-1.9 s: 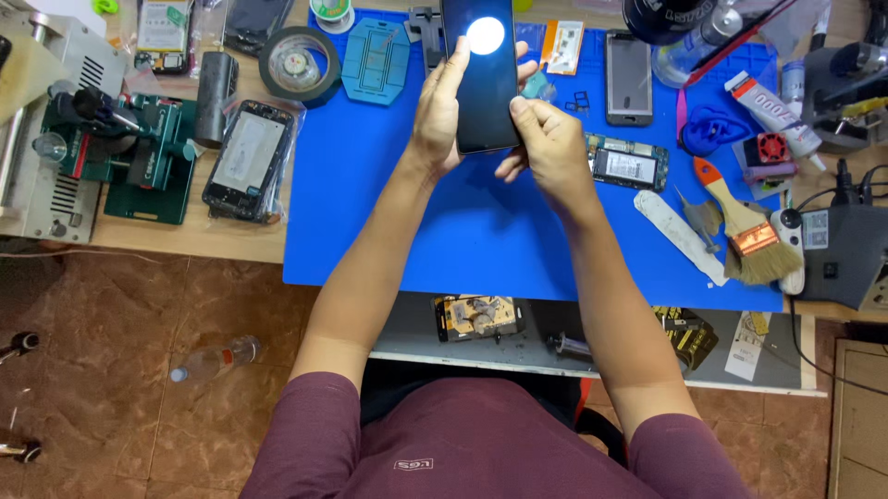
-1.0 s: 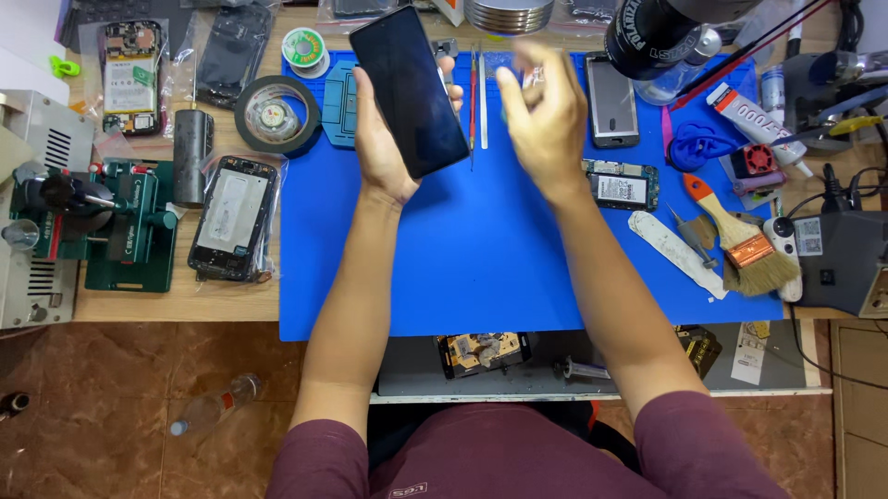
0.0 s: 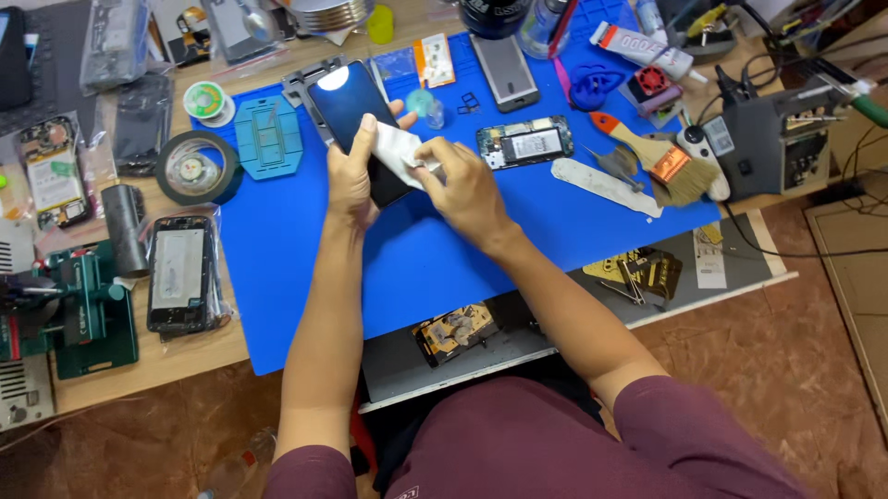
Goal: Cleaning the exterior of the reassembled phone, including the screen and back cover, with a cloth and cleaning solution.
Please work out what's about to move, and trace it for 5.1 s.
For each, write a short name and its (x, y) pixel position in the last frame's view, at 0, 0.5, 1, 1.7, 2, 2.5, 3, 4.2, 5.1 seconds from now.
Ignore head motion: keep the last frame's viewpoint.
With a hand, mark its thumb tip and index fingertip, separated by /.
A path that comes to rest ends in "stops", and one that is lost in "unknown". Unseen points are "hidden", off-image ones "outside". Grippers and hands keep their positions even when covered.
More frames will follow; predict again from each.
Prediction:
black smartphone: (361, 134) (360, 137) (347, 140) (377, 148) (373, 147) (370, 145) (380, 150) (366, 142) (376, 153)
white cleaning cloth: (398, 150) (497, 175) (464, 114) (407, 99) (409, 87) (476, 108) (408, 82) (471, 129) (341, 130)
small clear solution bottle: (436, 114) (436, 114) (436, 114) (389, 125) (384, 118) (450, 123) (388, 105) (425, 165) (425, 165)
left hand: (374, 123)/(381, 107) (335, 119)/(384, 115) (302, 125)/(368, 106) (341, 124)/(396, 121) (335, 123)/(395, 121) (330, 126)/(389, 111) (345, 125)/(404, 120) (325, 124)/(387, 113) (341, 122)/(381, 123)
right hand: (416, 177)/(418, 166) (469, 197)/(499, 181) (433, 137)/(447, 90) (400, 113)/(383, 108) (404, 105)/(382, 94) (442, 135)/(443, 96) (411, 85)/(399, 90) (486, 130)/(454, 108) (355, 137)/(344, 139)

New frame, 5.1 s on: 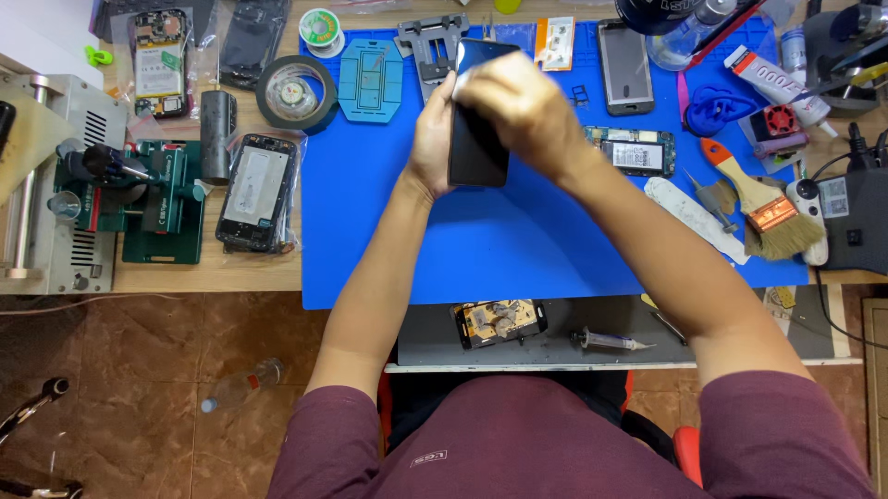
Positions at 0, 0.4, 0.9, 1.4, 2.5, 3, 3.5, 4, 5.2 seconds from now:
white cleaning cloth: (462, 86) (449, 91) (477, 45) (477, 46) (469, 38) (457, 84) (475, 54) (444, 100) (495, 33)
left hand: (456, 79)/(497, 90) (438, 72)/(475, 100) (433, 74)/(505, 103) (428, 74)/(501, 98) (409, 72)/(501, 80) (437, 64)/(485, 84) (445, 74)/(501, 75) (464, 73)/(473, 96) (448, 76)/(505, 83)
right hand: (474, 97)/(462, 97) (460, 97)/(450, 102) (479, 54)/(478, 55) (481, 60)/(475, 52) (476, 50)/(470, 46) (472, 100)/(454, 94) (487, 70)/(473, 67) (458, 108)/(445, 110) (500, 52)/(492, 45)

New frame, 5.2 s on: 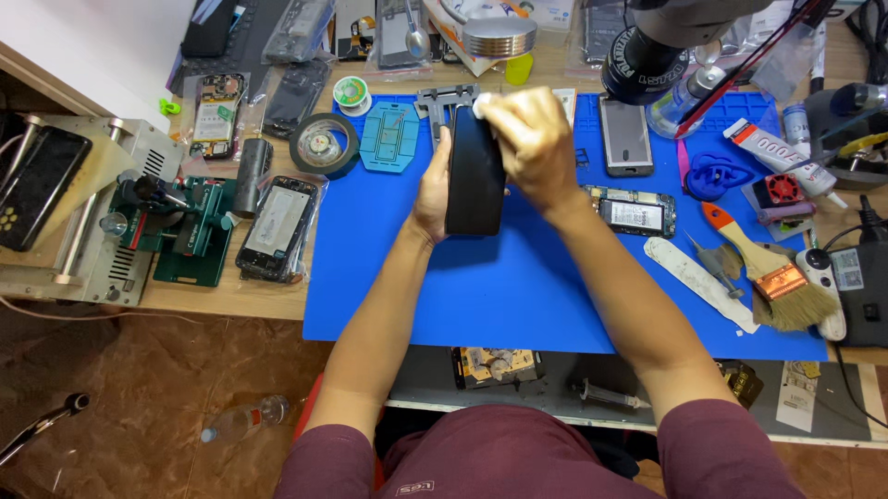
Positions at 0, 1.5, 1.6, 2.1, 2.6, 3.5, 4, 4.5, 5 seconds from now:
black smartphone: (476, 169) (467, 148) (464, 154) (441, 137) (434, 136) (437, 140) (416, 130) (418, 135) (444, 153)
white cleaning cloth: (484, 104) (437, 170) (446, 156) (421, 191) (444, 163) (420, 176) (430, 158) (389, 203) (463, 115)
left hand: (446, 138)/(496, 146) (450, 118)/(492, 131) (441, 113)/(485, 134) (404, 105)/(470, 125) (393, 106)/(466, 118) (396, 109)/(462, 122) (374, 103)/(439, 103) (376, 103)/(445, 115) (424, 111)/(479, 121)
right hand: (489, 120)/(481, 114) (445, 182)/(437, 182) (457, 165)/(448, 164) (438, 209)/(421, 199) (451, 179)/(443, 169) (436, 191)/(420, 182) (435, 199)/(432, 164) (398, 257)/(392, 206) (459, 179)/(467, 120)

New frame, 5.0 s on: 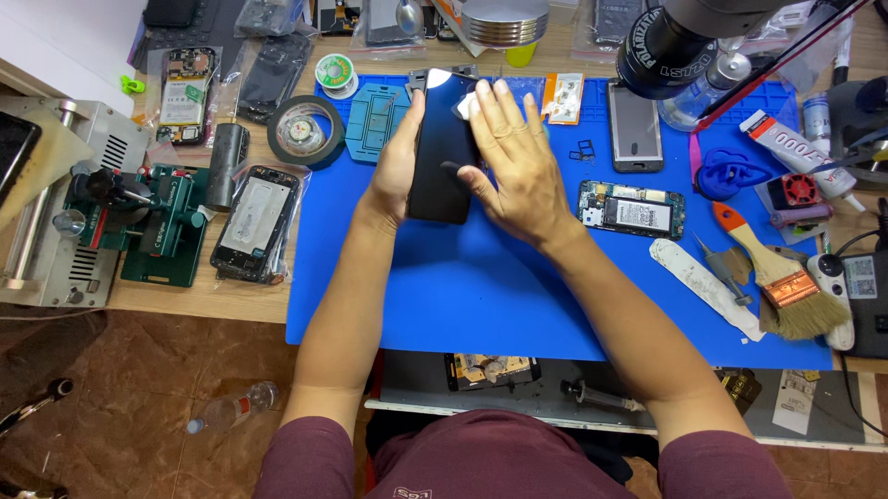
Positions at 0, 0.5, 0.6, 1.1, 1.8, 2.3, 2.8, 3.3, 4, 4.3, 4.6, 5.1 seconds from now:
black smartphone: (444, 147) (438, 138) (424, 130) (415, 127) (439, 137) (458, 149) (458, 150) (435, 135) (433, 127) (453, 135) (474, 147) (467, 164)
white cleaning cloth: (466, 105) (452, 116) (426, 173) (424, 197) (445, 165) (482, 101) (484, 94) (451, 194) (435, 201) (434, 209) (429, 206) (436, 139)
left hand: (422, 98)/(484, 111) (403, 91)/(467, 95) (384, 86)/(456, 101) (372, 85)/(442, 95) (401, 92)/(466, 112) (425, 101)/(495, 115) (426, 100)/(497, 127) (394, 93)/(464, 111) (382, 107)/(461, 104) (413, 100)/(483, 115) (441, 108)/(503, 135) (433, 103)/(446, 156)
right hand: (461, 178)/(471, 111) (446, 188)/(456, 121) (426, 244)/(426, 178) (425, 268)/(423, 204) (442, 239)/(446, 170) (480, 173)/(488, 106) (520, 112)/(488, 98) (472, 207)/(451, 200) (451, 220)/(433, 208) (467, 218)/(443, 206) (455, 220)/(432, 206) (458, 144)/(444, 133)

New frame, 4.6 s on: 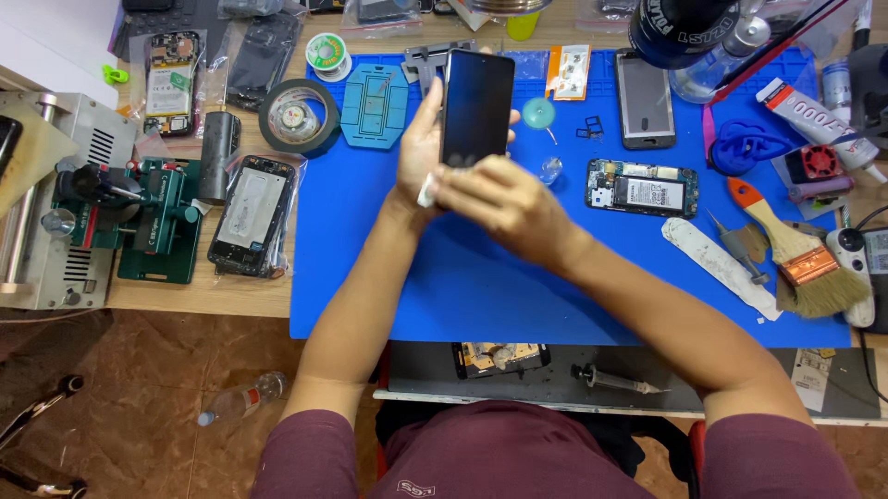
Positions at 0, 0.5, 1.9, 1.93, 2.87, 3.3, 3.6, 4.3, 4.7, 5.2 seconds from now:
black smartphone: (475, 125) (468, 143) (459, 129) (458, 126) (465, 132) (460, 128) (451, 128) (430, 112) (452, 121) (471, 133)
white cleaning cloth: (429, 190) (434, 117) (463, 113) (459, 130) (492, 62) (469, 138) (470, 98) (507, 127) (561, 111) (514, 121)
left hand: (437, 84)/(505, 110) (429, 78)/(446, 136) (426, 78)/(486, 102) (424, 77)/(488, 105) (429, 83)/(499, 106) (425, 79)/(492, 87) (416, 78)/(478, 87) (380, 69)/(460, 69) (413, 79)/(486, 91) (439, 85)/(491, 83)
right hand: (457, 204)/(432, 191) (458, 122)/(442, 111) (479, 119)/(476, 112) (476, 139)/(470, 134) (500, 77)/(505, 70) (487, 147)/(480, 137) (484, 105)/(482, 96) (518, 131)/(510, 126) (569, 116)/(570, 98) (503, 140)/(513, 104)

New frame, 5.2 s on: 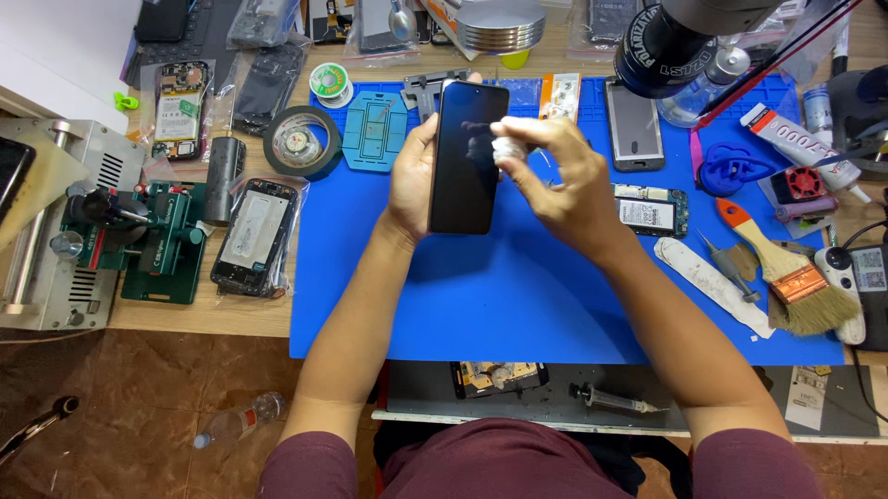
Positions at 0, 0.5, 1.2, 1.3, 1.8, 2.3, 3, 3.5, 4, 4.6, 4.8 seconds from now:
black smartphone: (468, 158) (469, 159) (465, 162) (461, 159) (460, 157) (456, 155) (429, 68) (431, 77) (439, 77) (429, 89) (432, 86)
white cleaning cloth: (508, 148) (441, 171) (472, 88) (493, 92) (499, 85) (483, 104) (541, 104) (517, 98) (474, 148) (517, 116) (474, 164)
left hand: (437, 114)/(486, 112) (442, 109)/(486, 125) (433, 117)/(501, 147) (427, 111)/(496, 131) (423, 110)/(497, 130) (418, 106)/(494, 117) (361, 55)/(421, 16) (351, 79)/(410, 45) (365, 73)/(420, 39) (365, 93)/(444, 47) (375, 93)/(441, 48)
right hand: (498, 165)/(507, 132) (451, 188)/(441, 194) (477, 110)/(470, 107) (505, 114)/(491, 113) (506, 112)/(490, 96) (499, 134)/(479, 128) (544, 126)/(547, 115) (519, 118)/(518, 115) (483, 165)/(470, 166) (521, 136)/(514, 128) (483, 189)/(469, 182)

